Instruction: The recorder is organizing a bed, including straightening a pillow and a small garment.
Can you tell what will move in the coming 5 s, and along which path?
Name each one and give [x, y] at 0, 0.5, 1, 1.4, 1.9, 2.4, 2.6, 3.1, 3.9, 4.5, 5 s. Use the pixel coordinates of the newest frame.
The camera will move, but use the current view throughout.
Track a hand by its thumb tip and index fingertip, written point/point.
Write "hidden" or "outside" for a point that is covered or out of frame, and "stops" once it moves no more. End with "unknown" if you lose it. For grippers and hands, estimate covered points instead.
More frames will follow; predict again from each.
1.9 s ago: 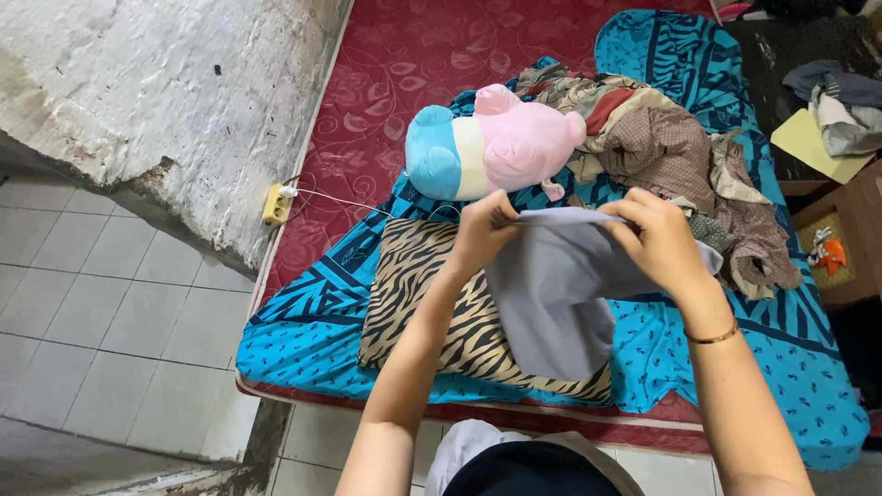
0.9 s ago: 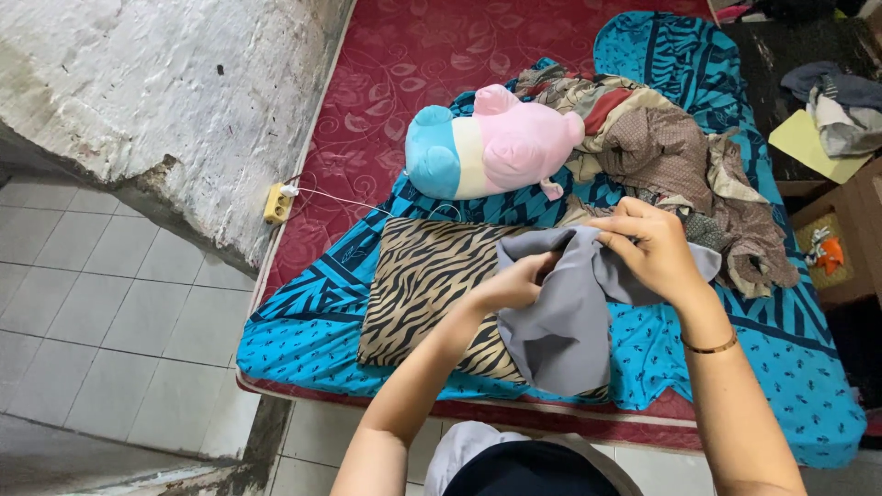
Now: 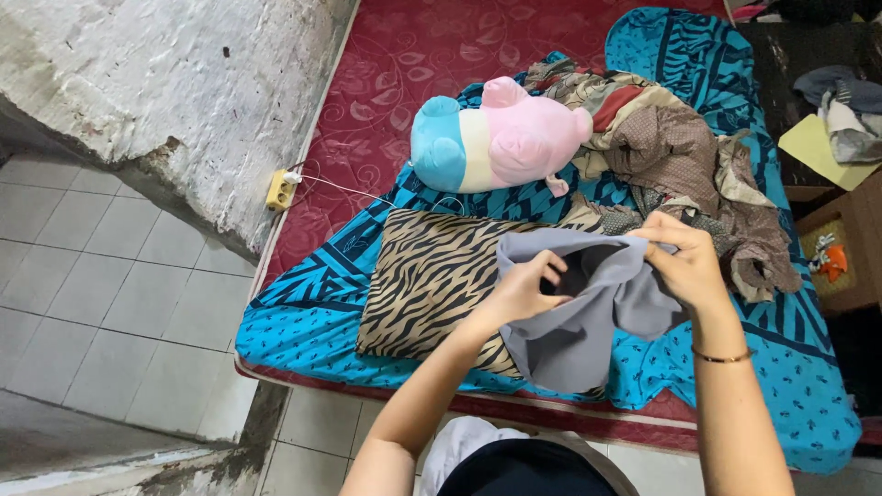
gray pillowcase: [579, 303] [610, 305] [618, 307] [589, 293] [580, 269] [570, 256] [567, 238] [569, 200] [570, 262] [536, 254] [535, 270]
left hand: [568, 305]/[559, 266] [602, 338]/[560, 247] [597, 305]/[593, 286] [540, 255]/[537, 249] [450, 178]/[452, 177] [471, 171]/[465, 144] [470, 160]/[469, 131] [412, 68]/[405, 80] [580, 177]/[586, 154] [549, 147]/[545, 134] [543, 119]/[535, 119]
right hand: [633, 248]/[625, 236] [655, 256]/[659, 266] [651, 249]/[648, 246] [650, 248]/[647, 233] [687, 218]/[698, 201] [705, 226]/[723, 205] [728, 183]/[756, 176] [795, 133]/[806, 129] [603, 146]/[606, 148] [582, 182]/[574, 198] [547, 206]/[553, 223]

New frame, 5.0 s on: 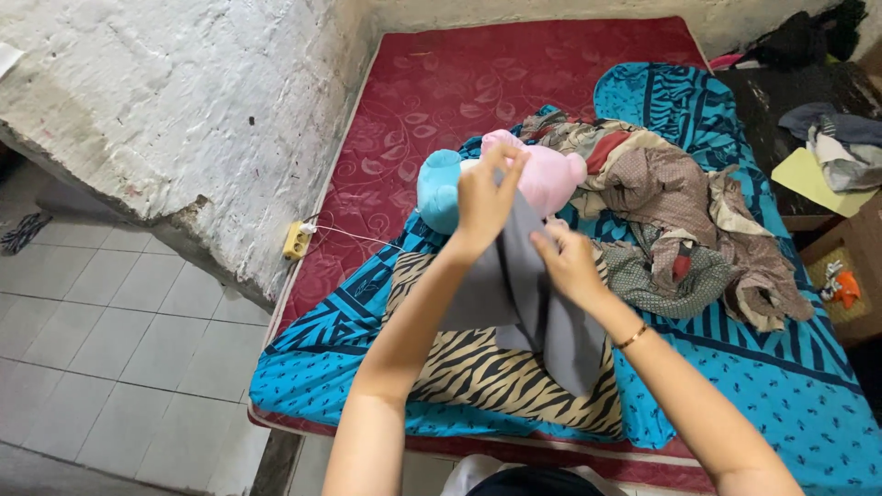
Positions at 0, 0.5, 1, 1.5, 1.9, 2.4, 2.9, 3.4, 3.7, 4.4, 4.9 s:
gray pillowcase: [531, 292] [546, 315] [518, 301] [531, 328] [512, 303] [520, 324] [513, 305] [544, 309] [536, 320] [535, 338] [534, 321]
left hand: [523, 155]/[516, 156] [550, 237]/[540, 240] [497, 202]/[485, 213] [528, 246]/[526, 249] [471, 209]/[473, 214] [511, 269]/[514, 260] [489, 246]/[491, 238] [552, 307]/[540, 277] [549, 328]/[547, 317] [541, 295]/[536, 286] [520, 317]/[511, 291]
right hand: [537, 233]/[545, 249] [555, 240]/[557, 251] [551, 284]/[553, 286] [531, 298]/[537, 278] [593, 298]/[595, 280] [555, 277]/[560, 262] [585, 270]/[585, 268] [588, 258]/[577, 259] [594, 266]/[583, 264] [568, 298]/[555, 276] [581, 256]/[570, 249]

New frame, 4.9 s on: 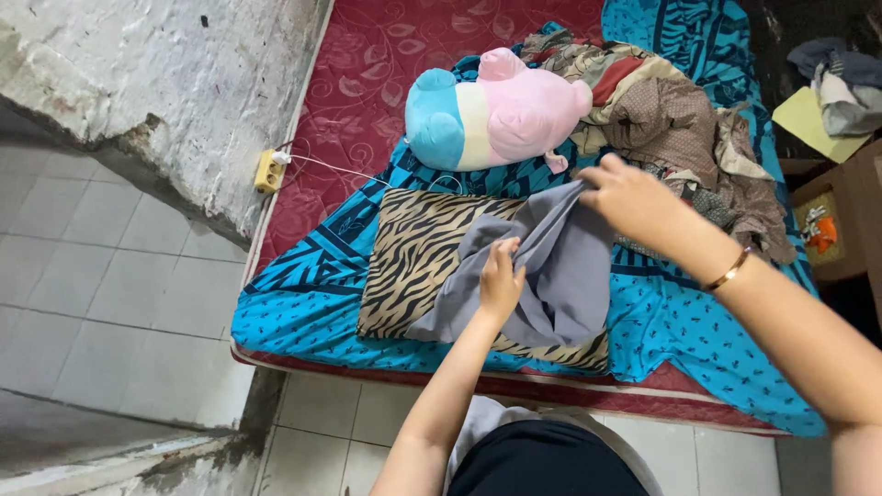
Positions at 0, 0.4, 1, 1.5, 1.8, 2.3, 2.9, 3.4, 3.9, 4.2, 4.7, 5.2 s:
gray pillowcase: [537, 273] [543, 268] [528, 230] [518, 198] [523, 142] [568, 158] [533, 231] [540, 81] [547, 114] [563, 62] [521, 212] [399, 168]
left hand: [522, 267]/[515, 240] [513, 266]/[528, 260] [398, 249]/[400, 244] [372, 187]/[391, 156] [348, 52]/[360, 46] [394, 97]/[401, 85] [407, 191]/[407, 193] [402, 131]/[403, 118] [394, 62]/[393, 30] [389, 129]/[375, 119] [382, 227]/[387, 203] [240, 217]/[226, 182]
right hand: [597, 207]/[586, 199] [622, 185]/[609, 180] [669, 152]/[655, 147] [715, 169]/[704, 146] [779, 95]/[778, 89] [749, 150]/[772, 140] [656, 210]/[662, 214] [675, 225]/[677, 225] [704, 95]/[722, 77] [688, 124]/[702, 111] [646, 223]/[654, 208] [506, 120]/[511, 97]

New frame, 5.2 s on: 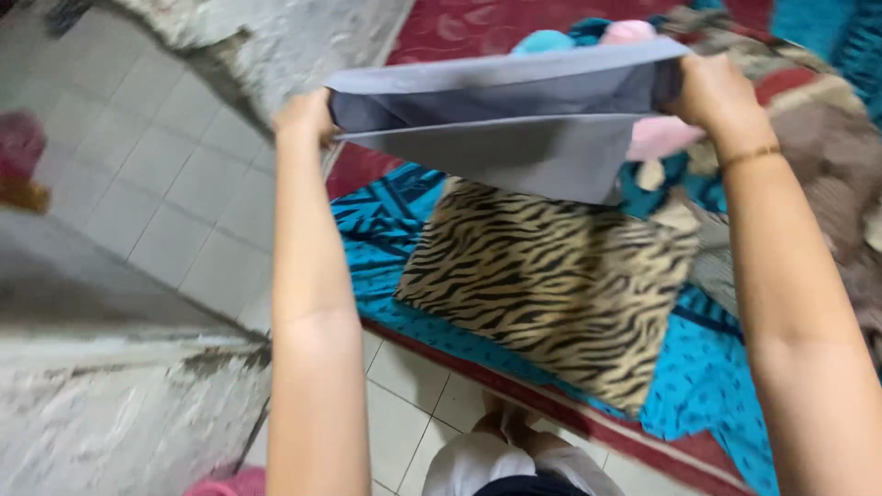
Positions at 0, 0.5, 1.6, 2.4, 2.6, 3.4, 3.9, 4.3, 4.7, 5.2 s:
gray pillowcase: [510, 121] [279, 152] [362, 238] [374, 206] stops
tiger-striped pillow: [551, 282] [551, 282] [551, 282] [551, 282] [551, 282] [628, 240] [672, 259] [671, 269] [597, 371] [597, 371]
left hand: [337, 141]/[330, 99] [84, 246]/[45, 226] [407, 340]/[390, 326] [550, 288]/[552, 261] [551, 287]/[553, 261] [551, 288]/[553, 262] [606, 318]/[612, 285] [588, 321]/[596, 295] [542, 284]/[549, 261] [504, 254]/[505, 229]
right hand: [661, 97]/[680, 69] [399, 54]/[413, 34] [471, 181]/[461, 171] [624, 327]/[668, 318] [622, 324]/[676, 324] [625, 322]/[676, 325] [722, 384]/[760, 386] [746, 402]/[785, 404] [576, 301]/[605, 286] [640, 292]/[668, 281]

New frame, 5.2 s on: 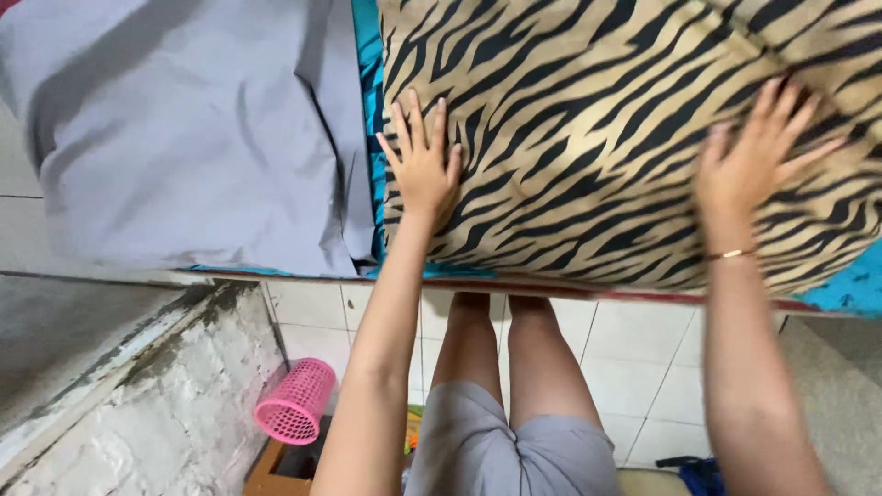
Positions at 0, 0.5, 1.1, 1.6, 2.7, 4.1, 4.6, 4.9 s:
tiger-striped pillow: [627, 135] [627, 135] [627, 135] [627, 135] [627, 135] [437, 149] [403, 141] [403, 140]
left hand: [458, 140]/[442, 99] [459, 101]/[456, 51] [384, 150]/[343, 125] [389, 216]/[365, 183] [348, 225]/[320, 213] [381, 225]/[337, 220] [373, 212]/[317, 210] [373, 212]/[319, 209]
right hand: [714, 125]/[769, 78] [535, 96]/[556, 37] [473, 185]/[484, 138] [469, 159]/[488, 108] [444, 222]/[432, 177] [362, 137]/[344, 112] unknown

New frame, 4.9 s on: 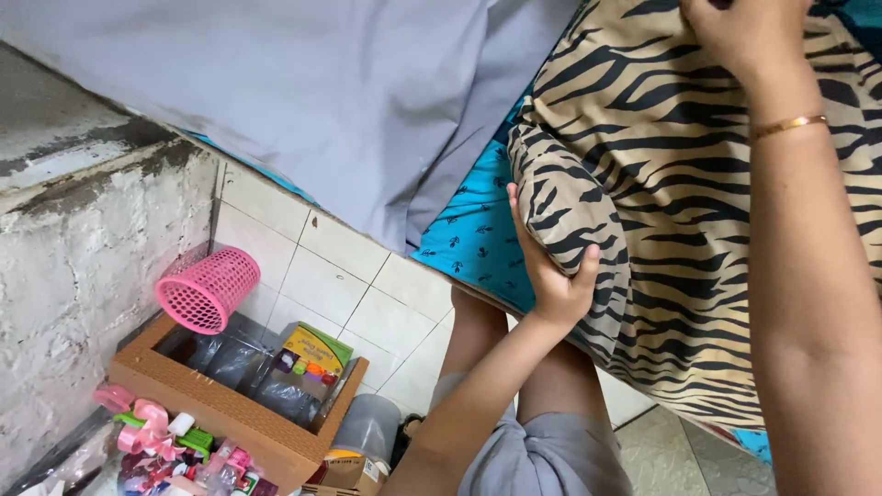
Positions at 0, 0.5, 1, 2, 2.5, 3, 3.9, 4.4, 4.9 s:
gray pillowcase: [324, 83] [324, 83] [324, 83] [285, 85] [303, 67] [318, 80] [337, 97] [358, 122] [347, 132]
tiger-striped pillow: [710, 200] [707, 236] [718, 246] [716, 274] [725, 280] [720, 259] [705, 260] [707, 273] [689, 284]
left hand: [598, 246]/[511, 197] [587, 249]/[506, 194] [566, 229]/[534, 176] [585, 11]/outside outside unknown

